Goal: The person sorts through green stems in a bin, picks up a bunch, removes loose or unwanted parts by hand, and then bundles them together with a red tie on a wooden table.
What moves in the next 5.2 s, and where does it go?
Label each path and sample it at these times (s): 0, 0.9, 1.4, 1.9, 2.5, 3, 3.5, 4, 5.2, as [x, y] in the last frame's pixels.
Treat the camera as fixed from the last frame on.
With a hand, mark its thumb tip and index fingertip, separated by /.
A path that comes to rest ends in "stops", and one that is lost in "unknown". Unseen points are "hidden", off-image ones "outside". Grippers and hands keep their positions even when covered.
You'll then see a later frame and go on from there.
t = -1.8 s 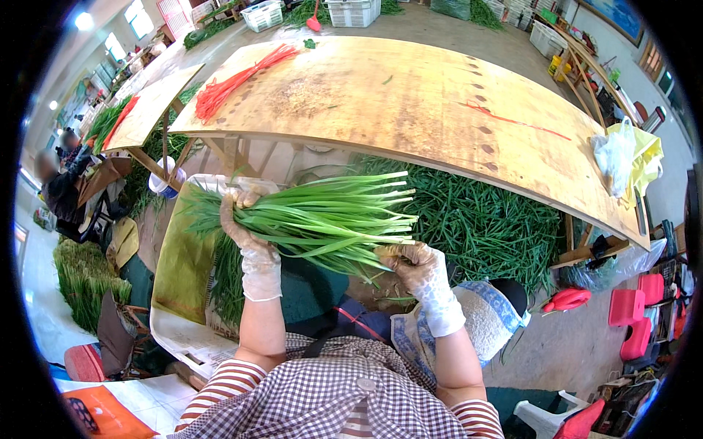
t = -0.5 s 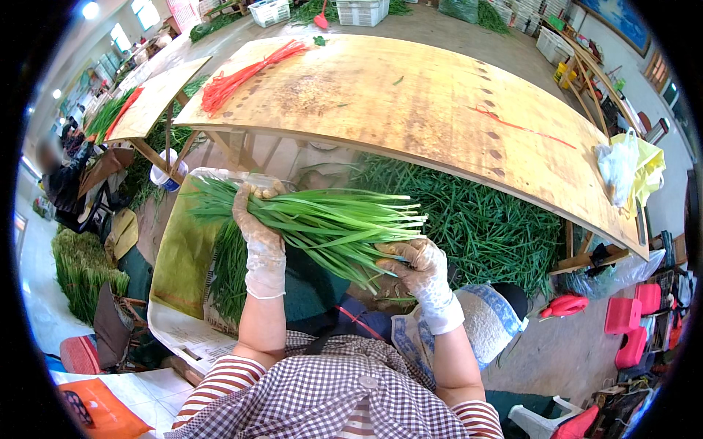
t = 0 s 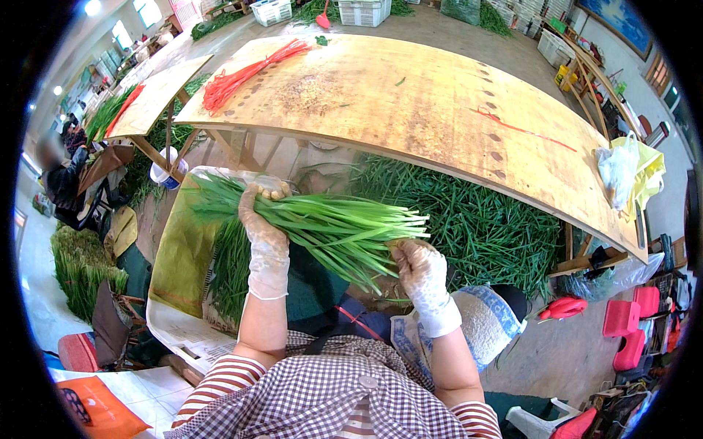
bunch of green chives: [319, 224] [315, 215] [318, 216] [313, 214] [313, 206] [312, 196] [313, 200] [316, 213] [319, 213]
left hand: [255, 183]/[259, 195] [227, 189]/[238, 196] [233, 186]/[239, 198] [223, 191]/[230, 203] [224, 189]/[234, 191] [225, 183]/[235, 183] [228, 183]/[238, 185] [243, 186]/[250, 189] [236, 185]/[244, 189]
right hand: [402, 255]/[396, 245] [413, 250]/[414, 235] [393, 264]/[391, 248] [417, 248]/[420, 228] [471, 222]/[468, 219] [366, 262]/[367, 247] [358, 267]/[359, 265] [407, 223]/[412, 209] [506, 230]/[510, 223]

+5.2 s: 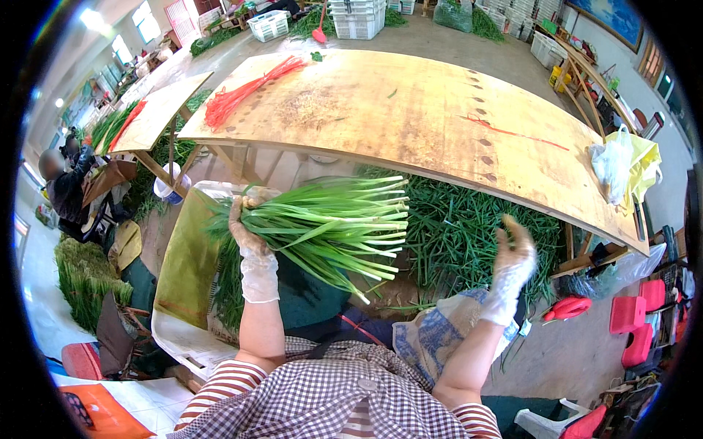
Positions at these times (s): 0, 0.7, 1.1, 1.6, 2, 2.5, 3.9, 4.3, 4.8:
bunch of green chives: [316, 224] [314, 228] [322, 227] [321, 227] [311, 238] [308, 236] [294, 236] [298, 241] [301, 245]
left hand: [236, 199]/[244, 202] [247, 202]/[256, 201] [255, 199]/[259, 204] [246, 201]/[250, 210] [224, 204]/[235, 219] [224, 206]/[235, 220] [205, 211]/[217, 225] [219, 207]/[228, 218] [216, 214]/[226, 223]
right hand: [499, 232]/[503, 224] [465, 221]/[465, 218] [425, 232]/[425, 215] [396, 247]/[396, 235] [421, 242]/[422, 236] [391, 255]/[392, 240] [496, 228]/[491, 220] [485, 229]/[495, 216] [400, 259]/[401, 243]

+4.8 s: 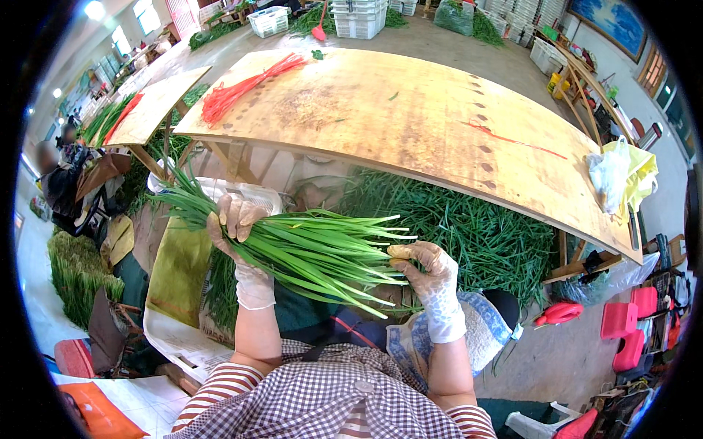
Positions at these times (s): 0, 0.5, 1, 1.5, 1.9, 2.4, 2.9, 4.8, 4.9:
bunch of green chives: [302, 248] [287, 255] [356, 86] [369, 69] stops
gathered handful of green chives: hidden hidden hidden hidden hidden [364, 136] [363, 135] [332, 139] [332, 136]
left hand: [214, 212]/[225, 222] [209, 226]/[220, 237] [358, 26]/[360, 44] [290, 157]/[289, 157] [349, 188]/[355, 192] [368, 179]/[374, 188] [380, 187]/[379, 193] [359, 189]/[366, 193] [359, 188]/[365, 192]
right hand: [399, 263]/[401, 248] [425, 258]/[440, 224] [380, 176]/[400, 134] [436, 149]/[445, 134] [371, 187]/[385, 187] [377, 199]/[368, 211] [381, 201]/[377, 208] [365, 201]/[363, 204] [366, 201]/[364, 204]

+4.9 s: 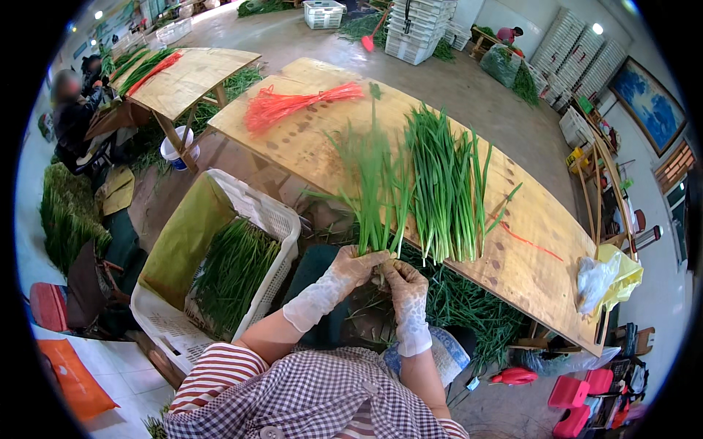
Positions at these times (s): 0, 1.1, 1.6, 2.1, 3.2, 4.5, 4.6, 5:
gathered handful of green chives: [373, 192] [375, 193] [353, 183] [386, 196] [367, 180] [392, 179] [382, 181] [392, 188]
left hand: [386, 251]/[388, 253] [389, 248]/[386, 252] [369, 236]/[377, 230] [398, 258]/[396, 259] [375, 235]/[374, 243] [403, 225]/[408, 229] [398, 225]/[405, 231] [420, 241]/[410, 238]
right hand: [388, 263]/[384, 262] [396, 267]/[395, 262] [396, 299]/[394, 300] [392, 277]/[394, 274] [395, 259]/[406, 259] [417, 273]/[415, 274] [412, 296]/[411, 294] [426, 258]/[436, 262]

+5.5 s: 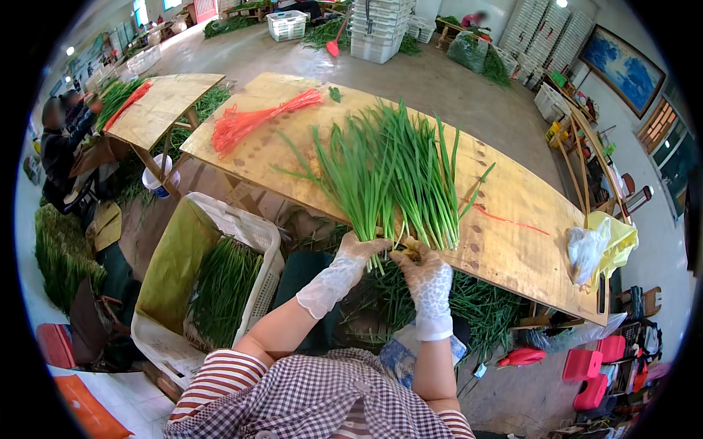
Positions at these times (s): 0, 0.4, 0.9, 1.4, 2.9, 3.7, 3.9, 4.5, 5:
left hand: [391, 240]/[384, 232] [391, 240]/[380, 235] [393, 234]/[391, 231] [391, 239]/[388, 234] [406, 248]/[397, 240] [404, 247]/[397, 239] [403, 244]/[395, 238] [390, 246]/[391, 244] [384, 233]/[385, 235]
right hand: [405, 250]/[413, 242] [411, 251]/[418, 246] [402, 252]/[406, 250] [405, 243]/[399, 246] [413, 252]/[417, 254] [408, 255]/[404, 254] [410, 266]/[406, 264] [419, 248]/[422, 244] [399, 270]/[408, 262]

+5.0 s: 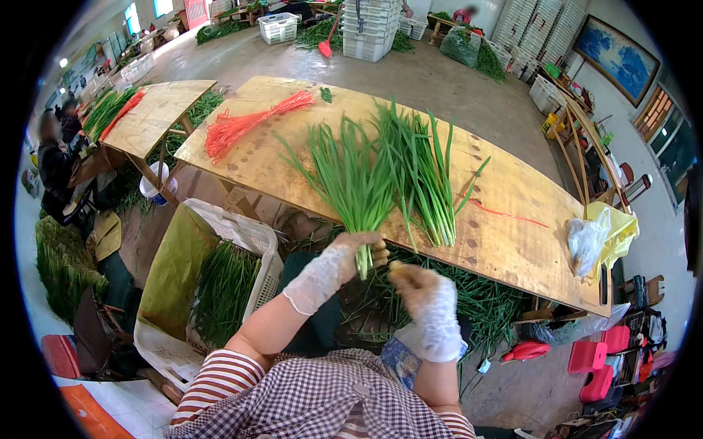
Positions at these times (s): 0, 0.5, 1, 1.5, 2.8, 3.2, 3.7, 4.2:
gathered handful of green chives: [355, 187] [359, 187] [358, 188] [360, 183] [369, 188] [361, 184] stops
left hand: [381, 232]/[382, 234] [381, 236]/[381, 238] [383, 235]/[383, 239] [384, 230]/[383, 235] [405, 235]/[401, 227] [394, 226]/[394, 219] [388, 241]/[386, 238] [387, 241]/[381, 234]
right hand: [397, 269]/[405, 260] [427, 242]/[434, 245] [424, 244]/[429, 253] [391, 305]/[395, 306] [407, 249]/[413, 245] [401, 295]/[405, 295] [399, 265]/[401, 262] [390, 252]/[388, 253]

